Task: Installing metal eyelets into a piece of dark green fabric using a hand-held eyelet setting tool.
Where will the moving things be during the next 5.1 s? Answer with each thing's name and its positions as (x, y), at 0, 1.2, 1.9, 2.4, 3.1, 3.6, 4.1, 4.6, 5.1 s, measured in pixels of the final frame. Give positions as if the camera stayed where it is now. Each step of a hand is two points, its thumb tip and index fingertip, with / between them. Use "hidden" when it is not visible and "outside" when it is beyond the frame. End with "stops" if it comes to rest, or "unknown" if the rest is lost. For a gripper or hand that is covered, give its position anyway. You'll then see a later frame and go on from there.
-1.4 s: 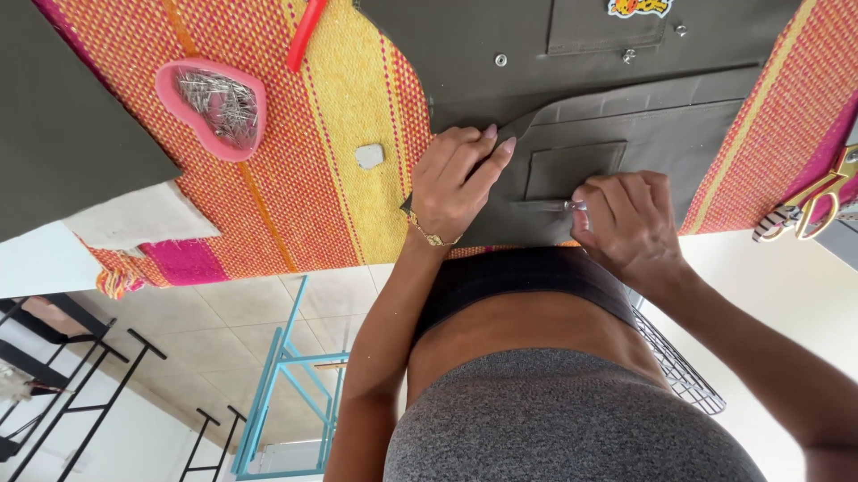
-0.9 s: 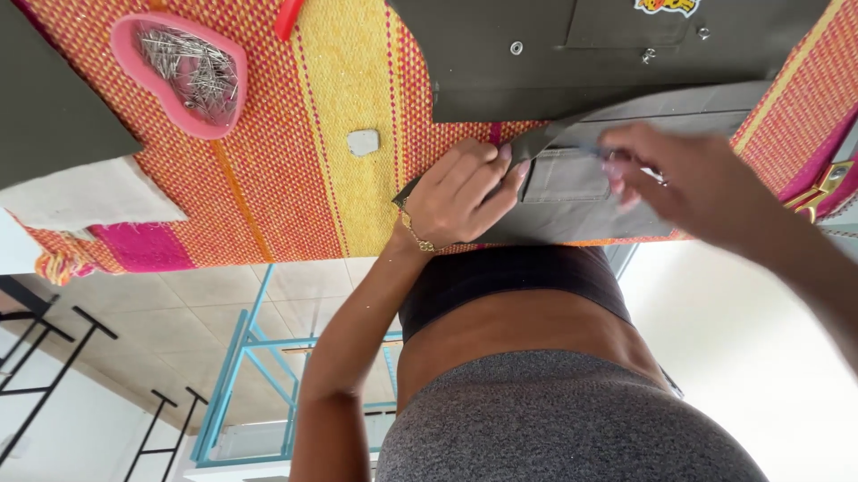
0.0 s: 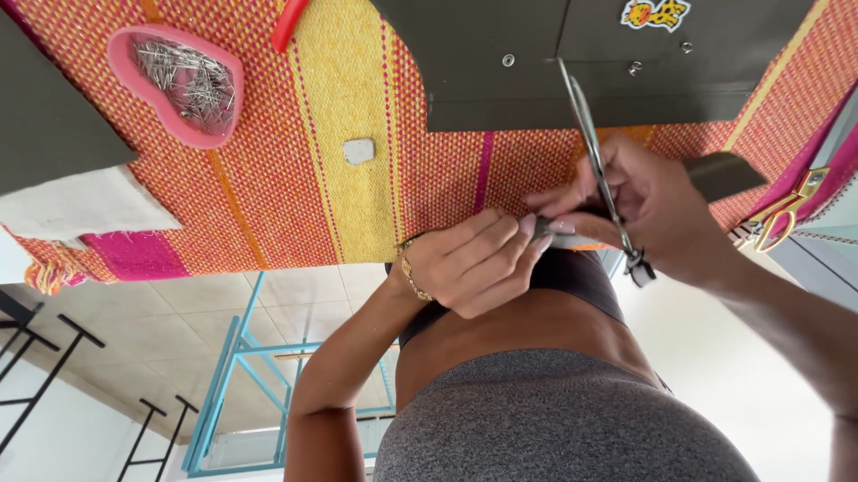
dark green fabric piece with green stitching: (583, 228) (559, 452) (571, 346) (594, 374) (603, 414) (604, 407) (599, 410) (598, 399) (605, 412)
small silver scissors: (601, 181) (651, 428) (579, 355) (574, 416) (597, 423) (605, 421) (635, 450) (609, 411) (700, 454)
left hand: (548, 239)/(535, 244) outside outside (559, 472)/outside (502, 433)/(498, 409) (525, 426)/(503, 408) (534, 432)/(515, 402) (539, 413)/(518, 397) (544, 472)/(526, 444)
right hand: (563, 230)/(579, 203) (579, 417)/(637, 423) (543, 346)/(569, 341) (559, 441)/(545, 375) outside/(585, 449) outside/(588, 444) outside/(615, 476) (601, 476)/(596, 432) (603, 462)/(637, 457)

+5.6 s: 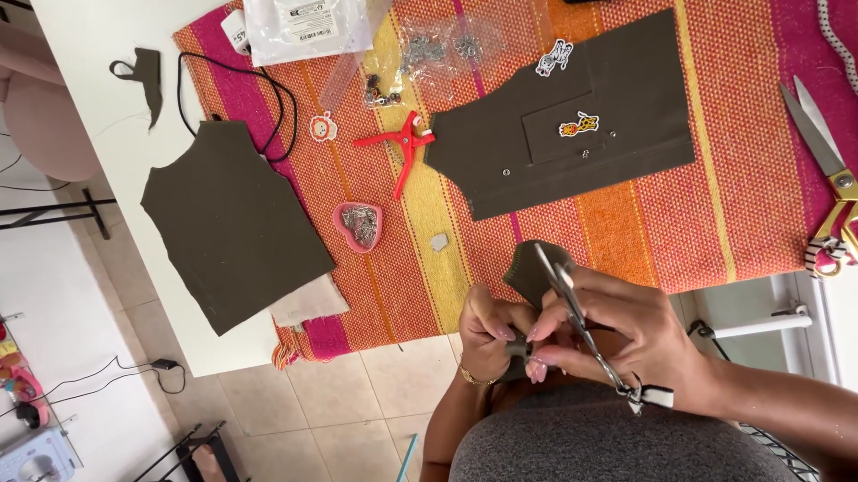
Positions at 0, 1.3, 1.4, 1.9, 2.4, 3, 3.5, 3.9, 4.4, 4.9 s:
dark green fabric piece with green stitching: (531, 284) (523, 283) (523, 283) (526, 285) (530, 286) (518, 282) (471, 279) (488, 289) (501, 284) (514, 295)
small silver scissors: (579, 325) (588, 332) (591, 335) (588, 349) (605, 330) (588, 332) (604, 336) (619, 369) (654, 381) (658, 364)
left hand: (506, 339)/(502, 330) (529, 363)/(522, 359) (524, 362)/(522, 360) (522, 363)/(524, 362) (513, 354)/(516, 359) (505, 353)/(513, 359) (527, 341)/(532, 342) (526, 341)/(532, 344) (519, 338)/(526, 340) (521, 325)/(509, 340)
right hand: (535, 361)/(539, 331) (543, 373)/(550, 348) (545, 370)/(553, 351) (548, 367)/(551, 343) (554, 357)/(554, 340) (545, 367)/(553, 345) (544, 345)/(556, 318) (559, 340)/(566, 327) (560, 339)/(588, 340) (549, 333)/(588, 332)

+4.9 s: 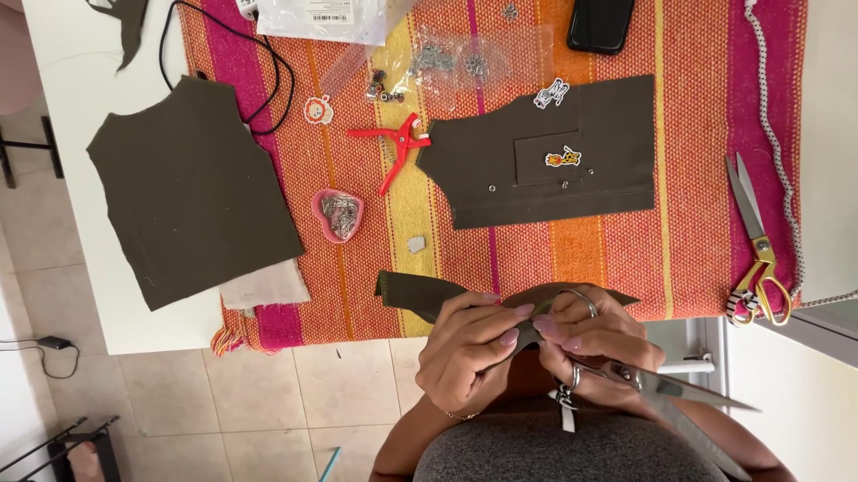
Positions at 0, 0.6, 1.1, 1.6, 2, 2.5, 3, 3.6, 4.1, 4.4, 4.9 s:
dark green fabric piece with green stitching: (516, 303) (517, 298) (507, 299) (510, 299) (517, 319) (508, 300) (510, 294) (511, 284) (507, 282) (497, 287) (493, 286)
small silver scissors: (637, 380) (629, 382) (627, 383) (627, 386) (630, 379) (602, 247) (588, 232) (584, 235) (576, 256) (580, 275) (582, 262)
left hand: (527, 329)/(512, 343) (529, 333)/(512, 333) (504, 328)/(501, 345) (505, 329)/(504, 339) (525, 323)/(509, 323) (507, 277)/(513, 257) (504, 266)/(509, 248) (511, 267)/(518, 248) (507, 267)/(511, 250) (513, 267)/(512, 267) (509, 275)/(508, 250)
right hand: (537, 344)/(578, 346) (535, 341)/(571, 350) (530, 343)/(568, 351) (534, 344)/(573, 351) (532, 332)/(571, 345) (532, 273)/(551, 244) (527, 261)/(542, 235) (530, 261)/(545, 245) (528, 267)/(547, 256) (527, 269)/(547, 266) (528, 264)/(546, 257)

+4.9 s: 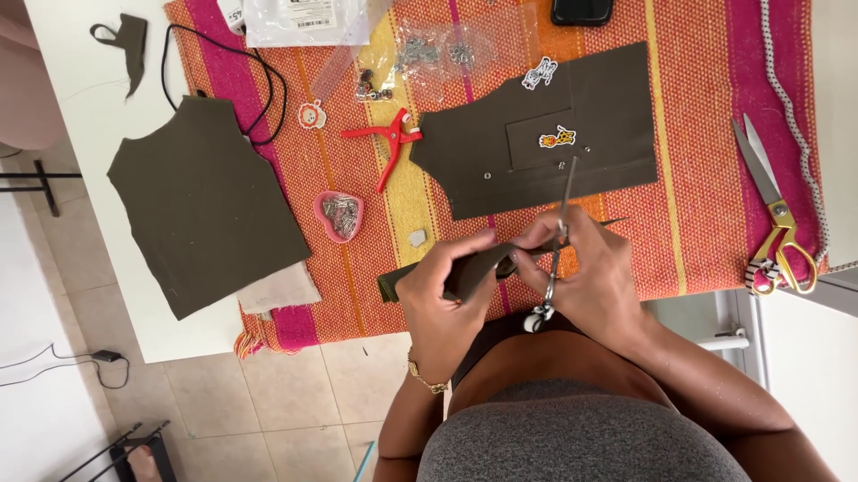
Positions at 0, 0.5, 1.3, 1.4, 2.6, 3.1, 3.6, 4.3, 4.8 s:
dark green fabric piece with green stitching: (480, 272) (483, 276) (473, 293) (475, 310) (443, 298) (460, 299) (476, 284) (470, 294) (475, 293)
small silver scissors: (559, 241) (561, 254) (635, 244) (628, 245) (620, 243) stops
small metal eyelet: (487, 175) (487, 175) (487, 175) (487, 175) (495, 196) (497, 257) (501, 283) (494, 339) (499, 335)
left hand: (495, 260)/(489, 234) (498, 257)/(498, 252) (513, 350)/(504, 360) (519, 379)/(507, 389) (482, 351)/(477, 353) (507, 344)/(501, 347) (514, 339)/(511, 340) (502, 343)/(496, 357) (510, 344)/(501, 356)
right hand: (516, 248)/(532, 239) (517, 256)/(531, 248) (650, 277)/(647, 234) (654, 282)/(644, 238) (504, 194)/(499, 193) (509, 257)/(505, 257) (522, 294)/(521, 278) (533, 352)/(535, 341) (537, 354)/(543, 344)

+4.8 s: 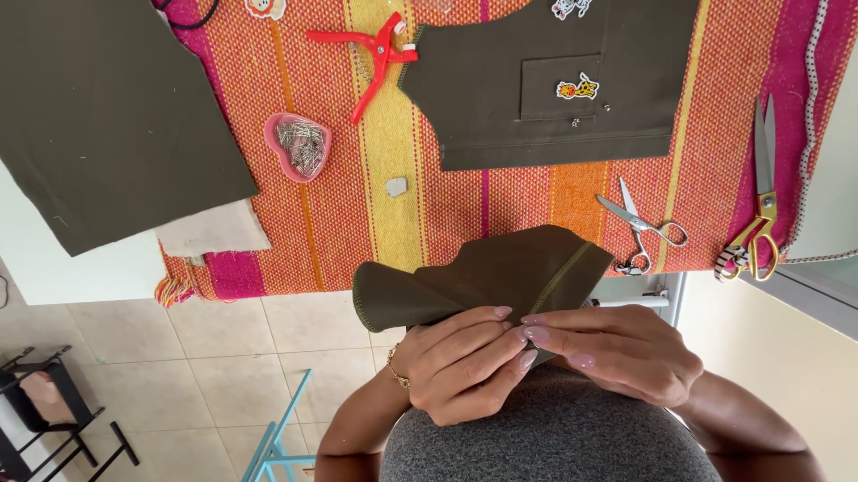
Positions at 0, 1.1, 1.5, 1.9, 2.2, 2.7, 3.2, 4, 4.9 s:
dark green fabric piece with green stitching: (493, 281) (494, 272) (507, 267) (511, 263) (511, 261) (515, 261) (513, 253) (509, 238) (519, 259)
small metal eyelet: (528, 341) (526, 331) (531, 313) (532, 305) (530, 303) hidden hidden hidden (517, 328)
left hand: (536, 349)/(520, 359) (525, 335)/(521, 330) (525, 321)/(517, 316) (525, 316)/(513, 308) (523, 314)/(510, 304) (527, 317)/(512, 304) (504, 285)/(508, 261) (505, 274)/(521, 259) (518, 317)/(523, 296)
right hand: (560, 358)/(583, 358) (543, 331)/(571, 316) (541, 317)/(573, 279) (537, 308)/(571, 273) (539, 303)/(564, 276) (530, 324)/(566, 273) (534, 275)/(565, 256) (525, 268)/(564, 285) (546, 307)/(571, 313)

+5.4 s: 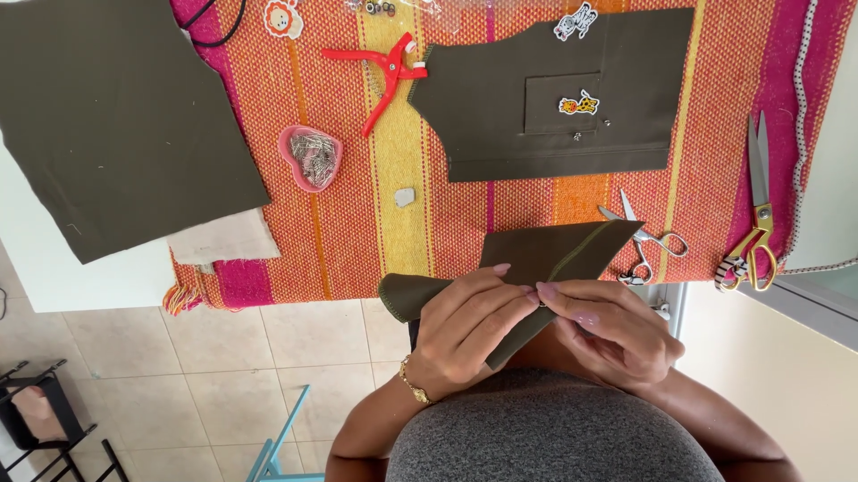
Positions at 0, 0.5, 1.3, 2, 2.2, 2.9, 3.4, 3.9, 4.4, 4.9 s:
dark green fabric piece with green stitching: (523, 261) (516, 259) (403, 298) (445, 284) (471, 284) (485, 268) (488, 270) (495, 284) (481, 284) (481, 281)
red eyelet setting pliers: (391, 67) (391, 67) (393, 59) (557, 210) (607, 225) (554, 287) (555, 292) (577, 325) stops
small metal eyelet: (539, 300) (496, 310) (424, 327) (449, 304) (464, 310) hidden hidden hidden (522, 359) (525, 362)
left hand: (531, 308)/(541, 299) (531, 302)/(521, 289) (418, 328)/(418, 325) (441, 315)/(442, 298) (457, 326)/(455, 303) (491, 321)/(485, 301) (491, 320)/(490, 304) (510, 360)/(512, 346) (512, 348)/(511, 353) (515, 349)/(513, 354)
right hand: (553, 305)/(558, 309) (533, 296)/(540, 282) (384, 88)/(404, 115) (562, 231)/(538, 183) (584, 245)/(536, 227) (534, 245)/(542, 216) (542, 254)/(554, 221) (565, 262)/(561, 242) (571, 270)/(569, 248) (563, 275)/(574, 253)

